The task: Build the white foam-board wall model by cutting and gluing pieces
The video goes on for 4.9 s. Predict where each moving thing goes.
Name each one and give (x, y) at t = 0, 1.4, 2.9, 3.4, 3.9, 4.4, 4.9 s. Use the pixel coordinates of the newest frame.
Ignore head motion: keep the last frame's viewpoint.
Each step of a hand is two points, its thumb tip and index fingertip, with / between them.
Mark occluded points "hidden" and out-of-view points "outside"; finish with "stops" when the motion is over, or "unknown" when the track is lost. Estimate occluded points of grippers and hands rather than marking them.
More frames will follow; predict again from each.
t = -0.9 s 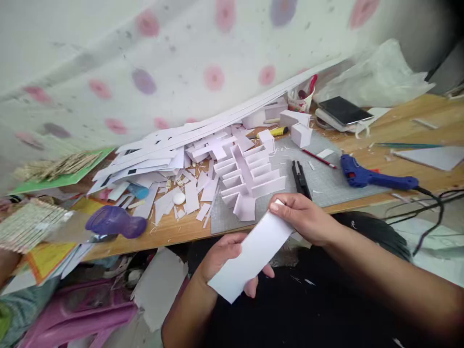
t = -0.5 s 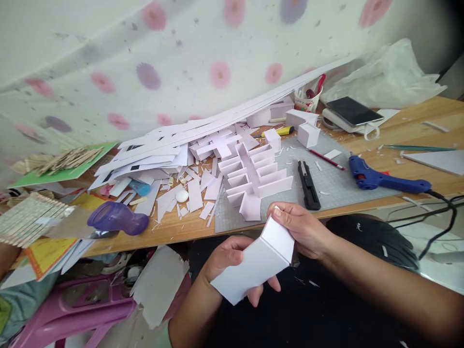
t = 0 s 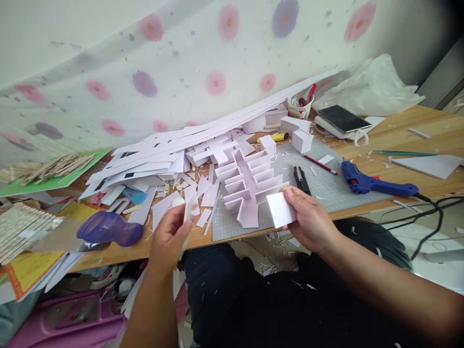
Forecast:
long white foam-board strip: (191, 207) (177, 209) stops
small white foam-board square: (281, 209) (269, 243) (254, 238) (273, 250) (261, 239) (261, 242) (260, 243)
blue hot glue gun: (368, 183) (368, 183) (354, 220) (304, 226) (327, 231) (324, 238) (320, 238)
left hand: (193, 217)/(191, 204) (282, 260)/(268, 227) (261, 258)/(242, 227) (267, 252)/(261, 243) (254, 239)/(253, 243) (250, 239)/(249, 244) (249, 238)/(248, 243)
right hand: (284, 188)/(283, 197) (306, 197)/(304, 186) (330, 225)/(323, 216) (284, 242)/(280, 232) (305, 247)/(298, 225) (305, 250)/(301, 225) (304, 252)/(300, 232)

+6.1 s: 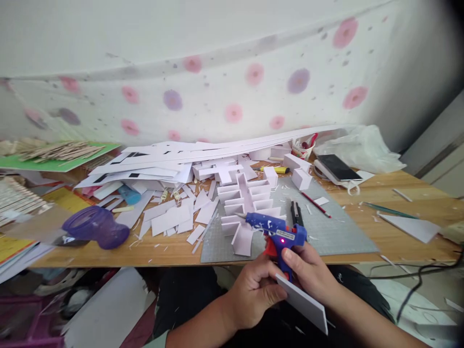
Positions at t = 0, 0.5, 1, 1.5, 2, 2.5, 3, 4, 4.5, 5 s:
small white foam-board square: (302, 304) (274, 334) outside (235, 313) (299, 300) (304, 300) (302, 302) (251, 263) (252, 266) (249, 261)
blue hot glue gun: (279, 236) (260, 252) (215, 263) (216, 240) (268, 229) (271, 237) (278, 234) (316, 270) stops
long translucent glue stick: hidden hidden hidden (299, 172) (354, 223) (363, 241) (367, 266) (409, 304) stops
left hand: (287, 292)/(284, 295) (259, 318)/(269, 324) (214, 342)/(223, 337) (221, 300)/(229, 300) (279, 285)/(287, 287) (284, 294)/(292, 290) (284, 291)/(289, 292) (241, 258)/(246, 251) (242, 259)/(246, 254) (238, 256)/(242, 255)
right hand: (280, 252)/(269, 251) (243, 216)/(239, 219) (194, 231)/(198, 230) (269, 185)/(271, 183) (346, 227)/(350, 223) (346, 240)/(350, 243) (320, 252)/(311, 240) (298, 289)/(296, 276) (298, 287)/(296, 265) (300, 288)/(297, 260)

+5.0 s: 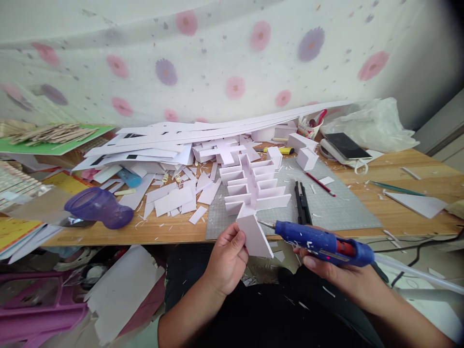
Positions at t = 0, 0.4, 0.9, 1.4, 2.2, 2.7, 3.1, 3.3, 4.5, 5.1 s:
small white foam-board square: (254, 236) (252, 234) (247, 232) (249, 235) (247, 232) (244, 231) (244, 232) (242, 231) (273, 260) (272, 264)
blue hot glue gun: (322, 245) (325, 252) (326, 259) (324, 252) (322, 252) (325, 258) (326, 261) (327, 262) (278, 218) (269, 215)
long translucent glue stick: (420, 274) (424, 278) (426, 287) (422, 280) (410, 275) (416, 281) (422, 287) (424, 288) (375, 259) (349, 230)
left hand: (244, 231)/(247, 231) (242, 231)/(244, 231) (237, 230)/(241, 225) (239, 231)/(242, 229) (238, 229)/(240, 224) (236, 229)/(237, 225) (235, 231)/(238, 226) (234, 231)/(236, 228) (271, 261)/(270, 258) (270, 260)/(271, 259)
right hand: (305, 260)/(302, 235) (308, 266)/(304, 238) (309, 276)/(297, 250) (308, 267)/(302, 238) (303, 268)/(294, 250) (306, 274)/(301, 266) (306, 277)/(306, 276) (309, 279)/(307, 276) (286, 241)/(268, 236) (323, 224)/(322, 217)

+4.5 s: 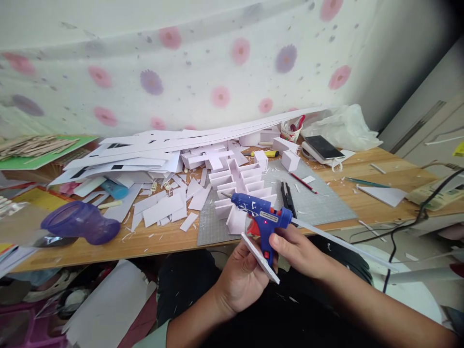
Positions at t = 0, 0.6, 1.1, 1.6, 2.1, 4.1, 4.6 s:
small white foam-board square: (260, 257) (259, 260) (266, 266) (234, 239) (226, 232) (230, 245) (228, 244)
blue hot glue gun: (263, 217) (255, 215) (268, 221) (305, 217) (301, 249) hidden (295, 247)
long translucent glue stick: (344, 245) (324, 222) (338, 245) (366, 236) (374, 260) hidden (364, 256)
left hand: (258, 258)/(258, 255) (257, 257)/(259, 256) (262, 262)/(264, 265) (229, 240)/(232, 233) (218, 235)/(222, 231) (222, 242)/(230, 237) (220, 241)/(228, 238)
right hand: (270, 237)/(256, 235) (302, 219)/(302, 213) (278, 233)/(261, 229) (302, 239)/(287, 230) (286, 272)/(280, 254) unknown

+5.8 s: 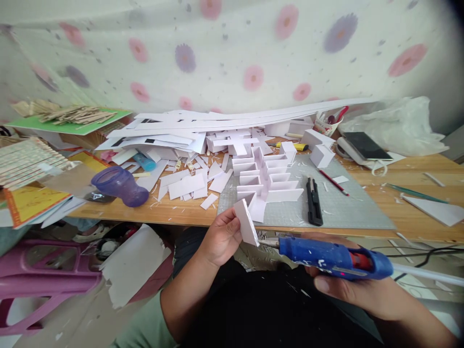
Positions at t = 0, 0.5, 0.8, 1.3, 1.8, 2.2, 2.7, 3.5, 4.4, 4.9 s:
small white foam-board square: (246, 222) (247, 219) (232, 214) (253, 211) (259, 192) (262, 195) (263, 193) hidden hidden hidden
blue hot glue gun: (333, 259) (338, 255) (351, 237) (347, 225) (390, 214) (382, 213) (379, 212) (378, 214) (376, 215) (380, 215)
long translucent glue stick: (430, 275) (420, 270) (433, 261) (430, 262) (463, 251) (452, 245) (450, 247) (447, 247) (447, 250) (455, 250)
left hand: (242, 220)/(242, 228) (237, 217)/(241, 212) (223, 213)/(224, 218) (244, 209)/(244, 212) (260, 196)/(257, 202) (261, 196)/(257, 203) (264, 198)/(260, 204) (265, 198)/(261, 204) (266, 198)/(261, 206) (268, 195)/(265, 201)
right hand: (317, 280)/(306, 249) (321, 278)/(310, 252) (328, 256)/(322, 248) (324, 236)/(321, 234) (361, 219)/(358, 220) (356, 217)/(354, 216) (354, 217)/(351, 217) (353, 218)/(351, 218) (352, 220)/(348, 218) (356, 219)/(354, 219)

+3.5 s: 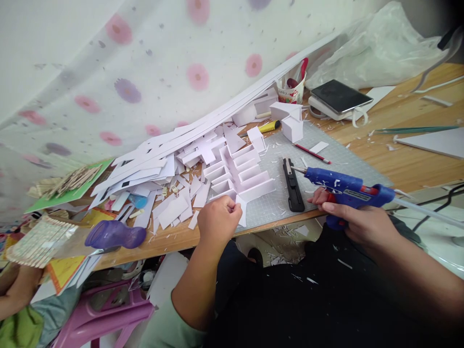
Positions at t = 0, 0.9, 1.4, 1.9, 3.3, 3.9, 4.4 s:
blue hot glue gun: (347, 190) (347, 191) (349, 191) hidden (266, 212) (272, 212) (266, 213)
long translucent glue stick: (431, 214) (434, 216) (441, 215) hidden (355, 258) (374, 253) (358, 263)

